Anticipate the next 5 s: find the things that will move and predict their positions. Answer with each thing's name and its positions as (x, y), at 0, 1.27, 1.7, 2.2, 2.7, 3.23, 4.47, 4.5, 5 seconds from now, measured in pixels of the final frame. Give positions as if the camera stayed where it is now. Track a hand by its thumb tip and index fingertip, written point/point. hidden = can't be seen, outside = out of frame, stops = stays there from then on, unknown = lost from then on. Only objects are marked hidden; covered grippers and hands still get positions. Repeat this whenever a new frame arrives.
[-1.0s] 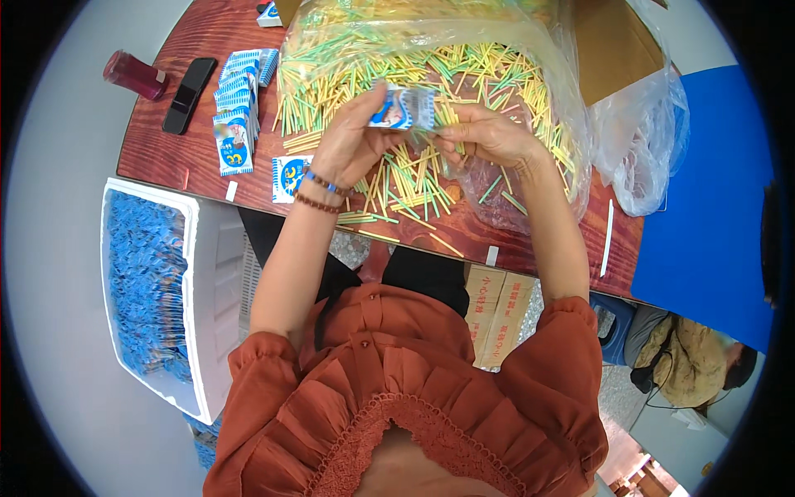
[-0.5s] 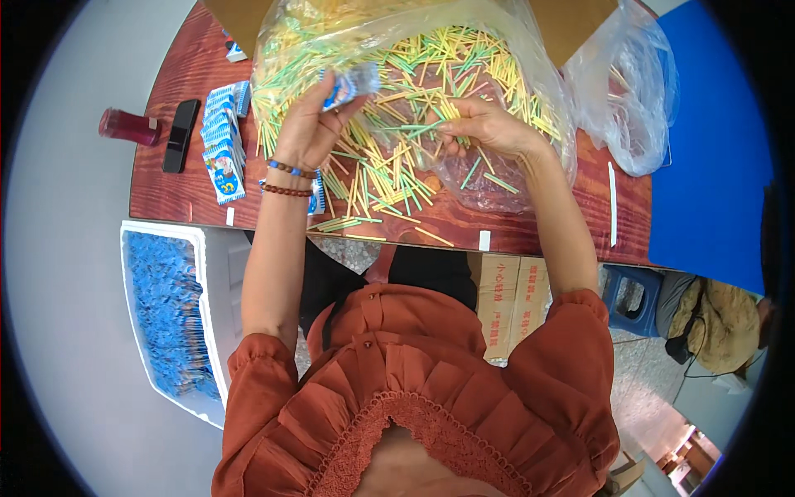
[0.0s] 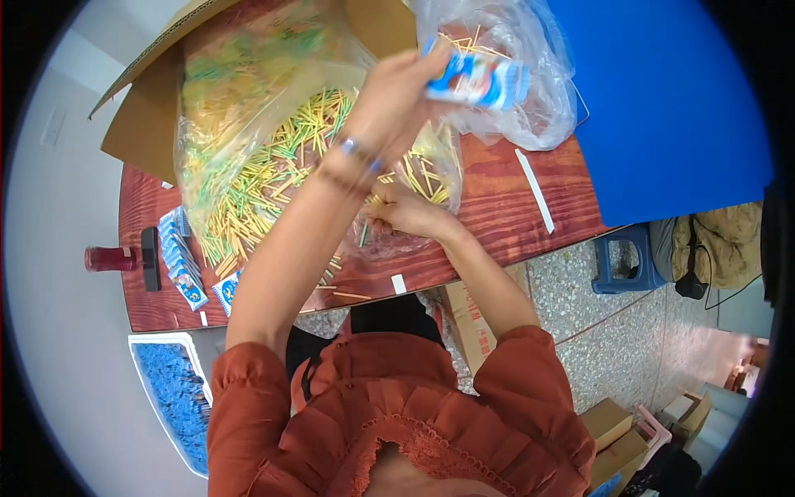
blue and white candy packet: (475, 80) (253, 245) (260, 197) (282, 181) (258, 214) (255, 214) (250, 232) (250, 232) (223, 240)
bunch of yellow and green candy sticks: (374, 211) (342, 165) (306, 212) (299, 217) (251, 180) (240, 205) hidden hidden hidden
left hand: (433, 56)/(453, 67) (235, 246)/(247, 241) (231, 194)/(248, 191) (253, 178)/(272, 182) (236, 218)/(253, 213) (234, 222)/(248, 213) (229, 237)/(242, 228) (228, 238)/(241, 228) (213, 252)/(220, 236)
right hand: (365, 209)/(368, 211) (326, 155)/(326, 145) (284, 203)/(282, 204) (281, 212)/(283, 214) (252, 159)/(239, 163) (240, 196)/(233, 183) (248, 204)/(249, 199) (243, 210)/(243, 202) (226, 237)/(225, 215)

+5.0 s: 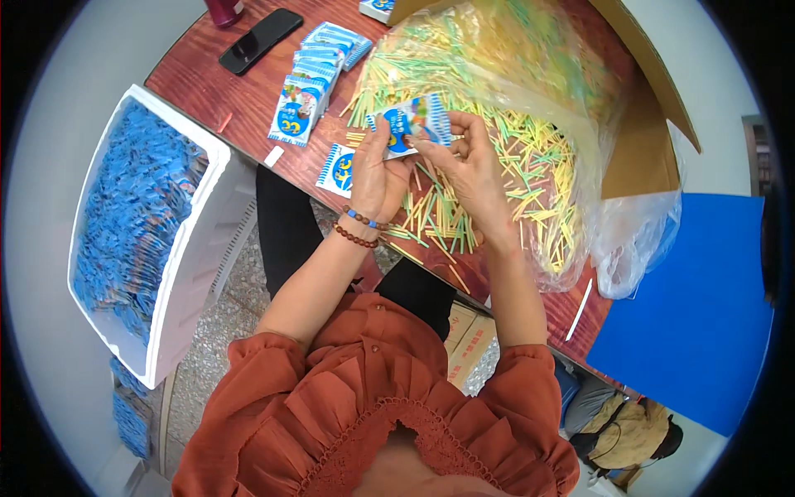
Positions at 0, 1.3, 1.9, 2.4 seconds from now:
stack of blue and white candy packets: (307, 87) (314, 80) (295, 115) (306, 101)
left hand: (380, 120)/(399, 114) (332, 112)/(278, 79) (322, 126)/(258, 97) (325, 122)/(259, 93)
right hand: (436, 135)/(445, 114) (319, 54)/(323, 55) (304, 96)/(301, 90) (296, 109)/(302, 89)

